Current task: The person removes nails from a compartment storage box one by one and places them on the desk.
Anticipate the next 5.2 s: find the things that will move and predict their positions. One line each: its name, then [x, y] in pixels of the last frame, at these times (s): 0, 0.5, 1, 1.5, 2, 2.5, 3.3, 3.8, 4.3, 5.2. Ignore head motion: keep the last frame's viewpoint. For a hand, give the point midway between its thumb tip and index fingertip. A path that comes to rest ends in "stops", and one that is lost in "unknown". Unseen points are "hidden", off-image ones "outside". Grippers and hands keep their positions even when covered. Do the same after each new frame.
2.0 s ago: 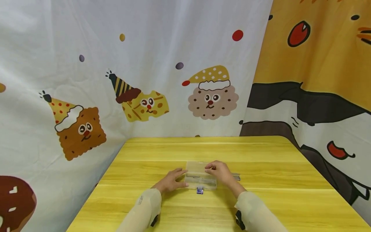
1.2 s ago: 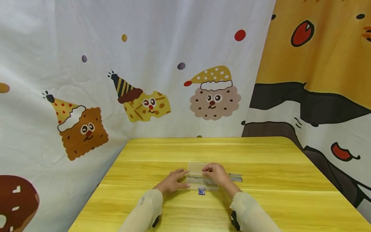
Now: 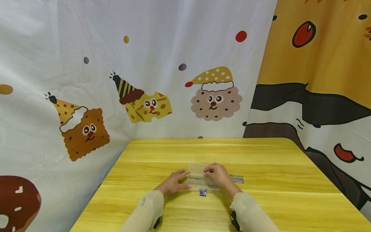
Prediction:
silver metal nail: hidden hidden hidden hidden hidden [199, 179] [201, 172] [204, 169] [211, 169] [233, 171]
right hand: [205, 174] [203, 176] [201, 178] [201, 179] [202, 181] [202, 181] [202, 174] [205, 172] [211, 171] [233, 173]

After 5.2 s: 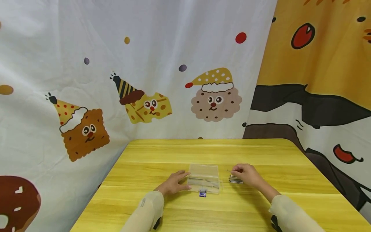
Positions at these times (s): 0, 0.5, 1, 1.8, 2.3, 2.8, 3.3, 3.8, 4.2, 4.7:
silver metal nail: [233, 171] [236, 178] [235, 179] hidden hidden hidden hidden hidden hidden hidden
right hand: [233, 174] [238, 181] [238, 181] [226, 172] [214, 171] [207, 173] [202, 177] stops

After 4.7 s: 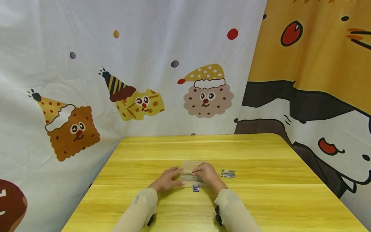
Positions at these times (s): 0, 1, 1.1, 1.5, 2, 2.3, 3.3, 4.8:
silver metal nail: [189, 175] [189, 175] [189, 175] [189, 175] [189, 175] [190, 176] [190, 172] [217, 165]
right hand: [194, 175] [194, 176] [194, 176] [194, 177] [194, 177] [194, 177] [195, 174] [221, 167]

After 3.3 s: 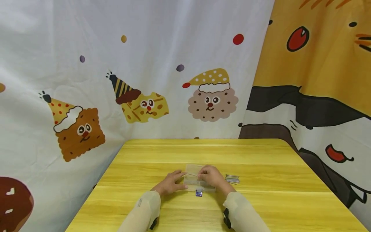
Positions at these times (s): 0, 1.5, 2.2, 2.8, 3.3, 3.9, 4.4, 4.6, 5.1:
silver metal nail: [194, 175] [221, 169] [231, 183] [231, 183] [230, 183] hidden hidden hidden hidden
right hand: [199, 178] [225, 172] [238, 183] [238, 184] [237, 180] [225, 174] [213, 175] [211, 175] [209, 176]

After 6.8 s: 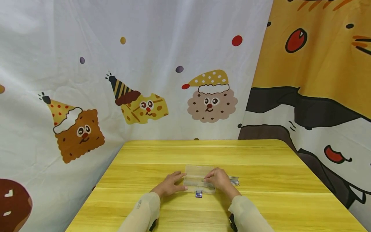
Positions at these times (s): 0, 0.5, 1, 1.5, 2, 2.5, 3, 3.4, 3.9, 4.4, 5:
silver metal nail: [206, 182] hidden hidden hidden hidden [206, 182] [205, 178] [209, 170] [219, 170] [232, 173] [232, 179]
right hand: [206, 181] [205, 182] [203, 181] [204, 182] [204, 183] [204, 184] [204, 182] [205, 172] [215, 172] [230, 175] [231, 182]

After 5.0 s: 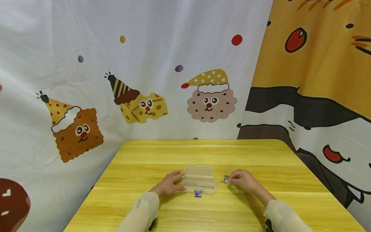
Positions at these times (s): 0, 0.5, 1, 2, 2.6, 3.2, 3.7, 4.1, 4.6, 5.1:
right hand: [230, 182] [230, 179] [225, 174] [197, 176] [192, 178] stops

